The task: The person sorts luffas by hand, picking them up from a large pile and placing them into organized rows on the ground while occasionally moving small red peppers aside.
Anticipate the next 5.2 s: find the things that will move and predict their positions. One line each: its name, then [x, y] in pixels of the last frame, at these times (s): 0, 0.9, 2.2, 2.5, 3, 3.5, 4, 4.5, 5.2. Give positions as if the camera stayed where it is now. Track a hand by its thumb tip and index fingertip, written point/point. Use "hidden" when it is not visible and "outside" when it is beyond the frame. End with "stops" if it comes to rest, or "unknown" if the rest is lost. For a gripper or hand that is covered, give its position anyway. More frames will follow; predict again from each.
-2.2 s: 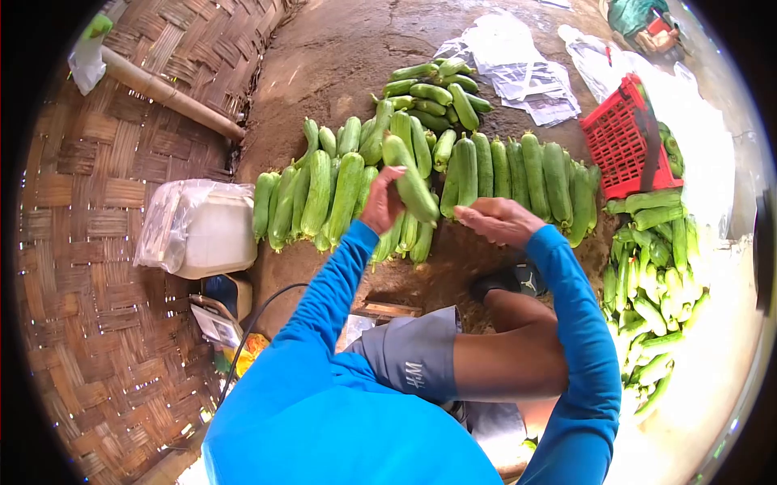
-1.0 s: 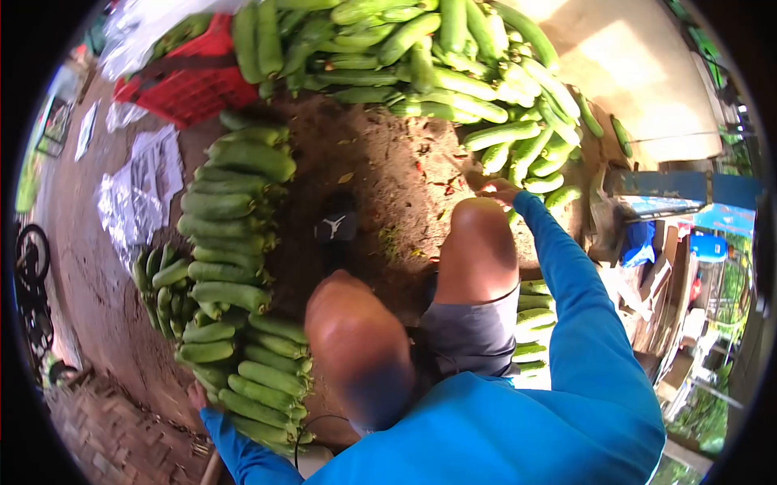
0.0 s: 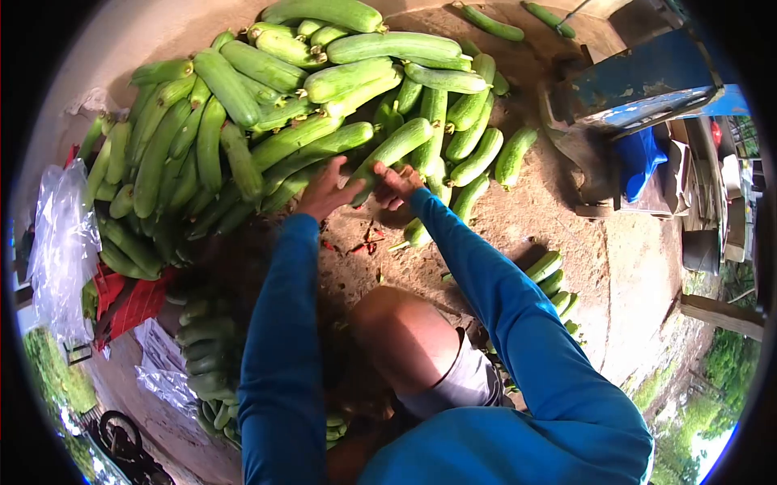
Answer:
green luffa: [391, 153] [274, 275] outside outside outside [299, 469] hidden hidden hidden
green luffa: [430, 127] [347, 99] [266, 420] [271, 428] [264, 421] stops
green luffa pair: hidden hidden hidden hidden hidden hidden [201, 166] [221, 156] [217, 299]
left hand: [360, 185]/[351, 166] [273, 306]/[263, 293] outside outside outside [307, 474]/[299, 472] [275, 483]/[274, 480] [220, 469]/[218, 463] [237, 470]/[241, 459]
right hand: [374, 161]/[377, 182] [341, 125]/[340, 97] [249, 464]/[256, 457] [254, 469]/[258, 462] outside [225, 324]/[227, 313] [216, 187]/[227, 155] [201, 177]/[235, 150] [210, 309]/[225, 304]

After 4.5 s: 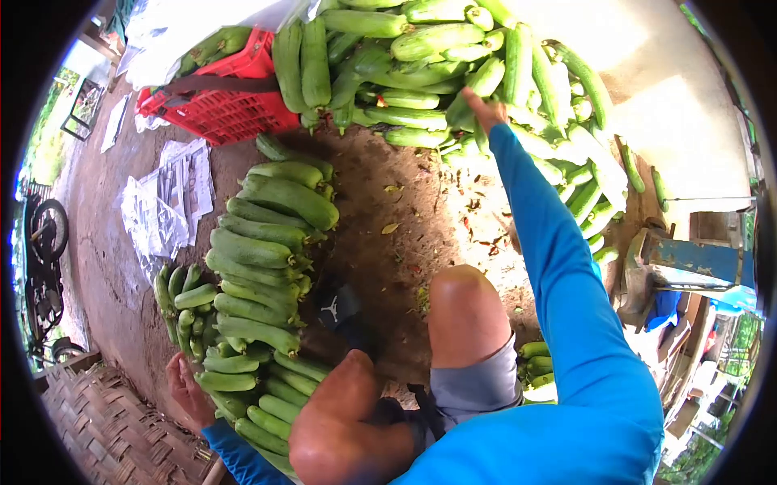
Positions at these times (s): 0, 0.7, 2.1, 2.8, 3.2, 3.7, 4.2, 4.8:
green luffa: [259, 333] [259, 333] [259, 333] [259, 333] [259, 333] [245, 319] [248, 315] hidden
green luffa pair: [477, 95] [398, 184] [264, 456] [264, 456] [252, 453] [266, 447] hidden hidden
left hand: [183, 362]/[183, 352] [242, 382]/[253, 369] [281, 463]/[268, 463] [262, 470]/[257, 470] [264, 456]/[255, 463] [236, 324]/[245, 329] [250, 306]/[258, 317] [295, 273]/[295, 275]
right hand: [461, 90]/[479, 101] [406, 185]/[397, 194] [288, 482]/[275, 468] [258, 438]/[257, 411] [320, 328]/[328, 305] [329, 294]/[332, 288] [352, 266]/[355, 262] [537, 196]/[535, 192]

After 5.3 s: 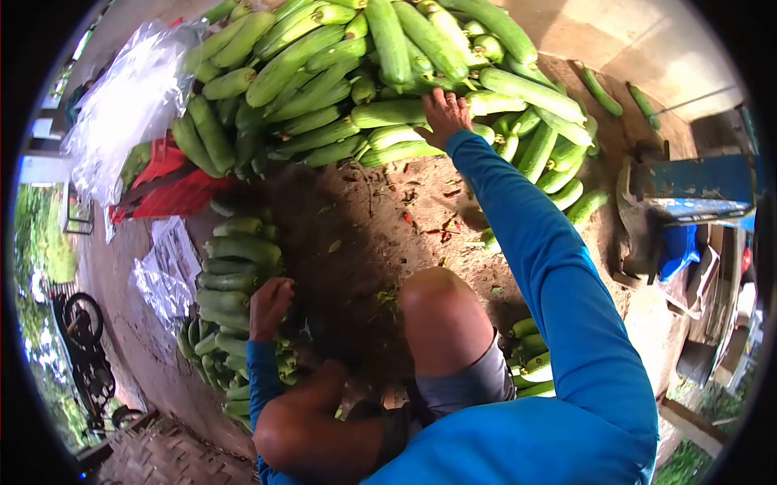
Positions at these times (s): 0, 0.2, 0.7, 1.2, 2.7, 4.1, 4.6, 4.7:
long green luffa: [401, 113] [392, 113] [386, 115] [388, 133] [547, 251] [565, 364] stops
long green luffa: [413, 135] [413, 135] [413, 135] [398, 154] [529, 302] [554, 317] stops
left hand: [286, 283]/[290, 281] [290, 284]/[294, 283] [295, 284]/[301, 283] [298, 282]/[304, 281] [324, 234]/[321, 240] [327, 261]/[319, 265] [449, 167]/[442, 159] [478, 142]/[465, 129]
right hand: [417, 126]/[427, 91] [416, 130]/[425, 97] [408, 129]/[415, 93] [419, 145]/[413, 111] [544, 287]/[544, 258] [578, 319]/[584, 325] [516, 154]/[536, 170] [513, 159]/[531, 169]

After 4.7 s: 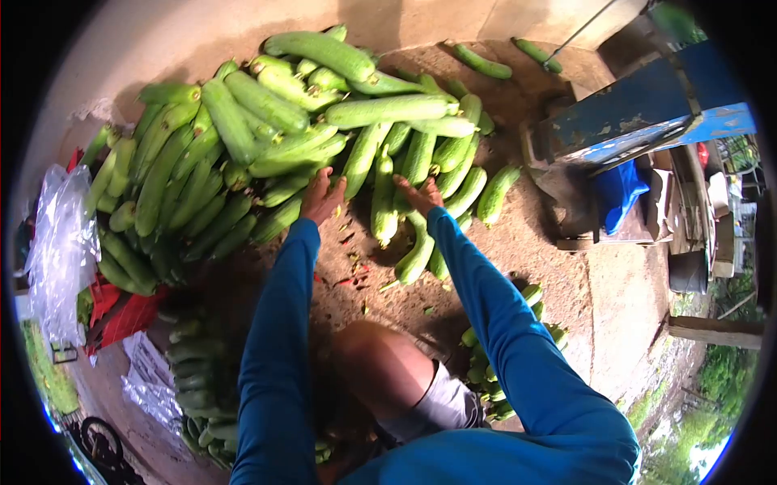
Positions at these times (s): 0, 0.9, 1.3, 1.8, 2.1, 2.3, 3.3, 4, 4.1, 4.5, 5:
light green luffa: [362, 158] [391, 264] [485, 299] [501, 298] [482, 300] stops
long green luffa: [418, 158] [451, 277] [510, 327] [509, 310] [502, 309] [497, 313] [506, 311] [506, 311] [506, 311] [507, 331] hidden
dark green luffa: [282, 216] [282, 216] [282, 216] [282, 216] [282, 216] [282, 216] [335, 229] [486, 304] [507, 315] [499, 314] [499, 314]
left hand: [344, 184]/[331, 174] [377, 309]/[383, 296] [453, 336]/[462, 311] [470, 310]/[477, 293] [450, 303]/[453, 290] [348, 241]/[346, 233] [326, 264]/[304, 247] [363, 290]/[363, 291] [358, 287]/[359, 290] [370, 289]/[370, 295] [392, 247]/[389, 250]
right hand: [395, 179]/[423, 178] [446, 309]/[439, 296] [501, 338]/[491, 333] [480, 317]/[491, 322] [488, 308]/[490, 334] [490, 308]/[499, 330] [349, 253]/[352, 261] [489, 289]/[490, 285] [515, 305]/[513, 306] [526, 309]/[531, 339] [458, 182]/[471, 185]

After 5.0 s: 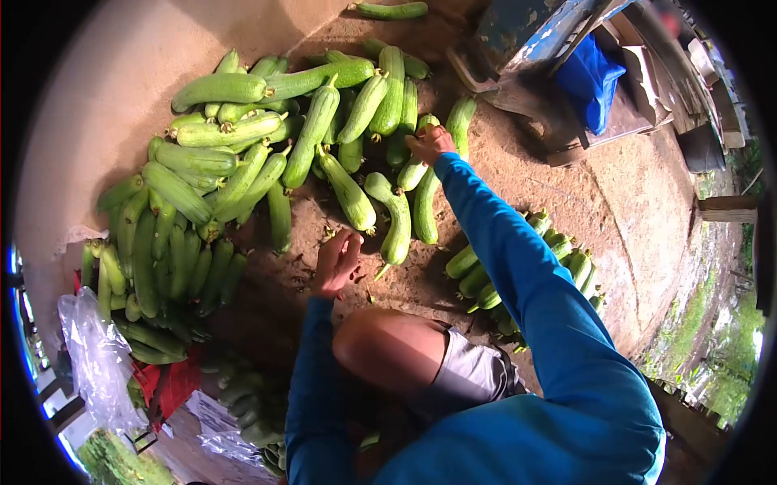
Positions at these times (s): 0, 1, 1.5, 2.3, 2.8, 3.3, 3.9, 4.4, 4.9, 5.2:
pale green luffa: [388, 90] [397, 79] [471, 151] [540, 268] [556, 289] [552, 286] [554, 285] [536, 276] [530, 272] [515, 287]
light green luffa: [403, 121] [403, 121] [407, 117] [425, 170] [503, 255] [534, 265] [536, 272] [505, 240] [501, 236] [497, 235]
left hand: [357, 237]/[358, 240] [411, 155]/[399, 128] [417, 148]/[389, 148] [417, 206]/[419, 198] [483, 285]/[484, 272] [510, 297]/[509, 278] [507, 304]/[514, 278] [499, 286]/[503, 265] [492, 249]/[485, 250] [492, 261]/[480, 242]
right hand: [406, 140]/[423, 136] [387, 86]/[421, 91] [482, 155]/[469, 155] [548, 280]/[535, 272] [557, 297]/[548, 298] [547, 296]/[546, 302] [552, 286]/[547, 301] [530, 276]/[543, 297] [523, 273]/[542, 294] [512, 237]/[529, 247]

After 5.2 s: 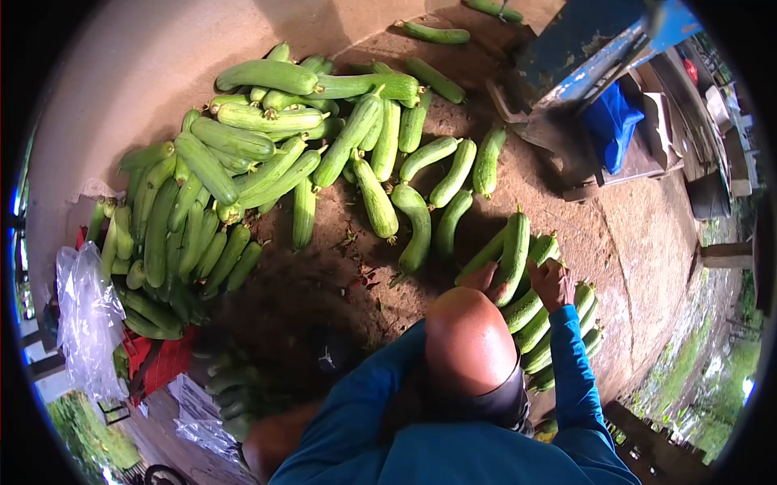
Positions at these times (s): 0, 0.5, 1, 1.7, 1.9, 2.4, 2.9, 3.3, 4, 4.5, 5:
light green luffa: [512, 257] [475, 244] [478, 253] [485, 238] [480, 236] [473, 244] stops
long tapered luffa: [364, 86] [338, 88] [422, 111] [501, 267] [500, 269] [494, 278] stops
long light green luffa: [347, 138] [347, 138] [347, 138] [347, 138] [347, 138] [362, 136] [328, 209] [338, 214] [530, 240] [527, 272] [518, 272]
light green luffa: [385, 139] [385, 139] [385, 139] [385, 139] [385, 139] [385, 139] [387, 129] [417, 151] [590, 295] [553, 306] [537, 314]
left hand: [506, 281]/[495, 263] [470, 275]/[460, 269] [458, 275]/[451, 270] [469, 266]/[459, 244] [456, 264]/[451, 246] [350, 171]/[335, 145] [327, 220]/[336, 220] [335, 230]/[348, 223] [522, 244]/[513, 241] [508, 294]/[503, 262] [433, 235]/[431, 244]
right hand: [527, 260]/[541, 271] [356, 103]/[364, 71] [392, 99]/[408, 80] [503, 249]/[507, 268] [504, 248]/[515, 277] [407, 173]/[414, 179] [368, 157]/[394, 159] [437, 154]/[430, 161] [595, 325]/[579, 322] [530, 323]/[540, 339] [516, 261]/[537, 268]

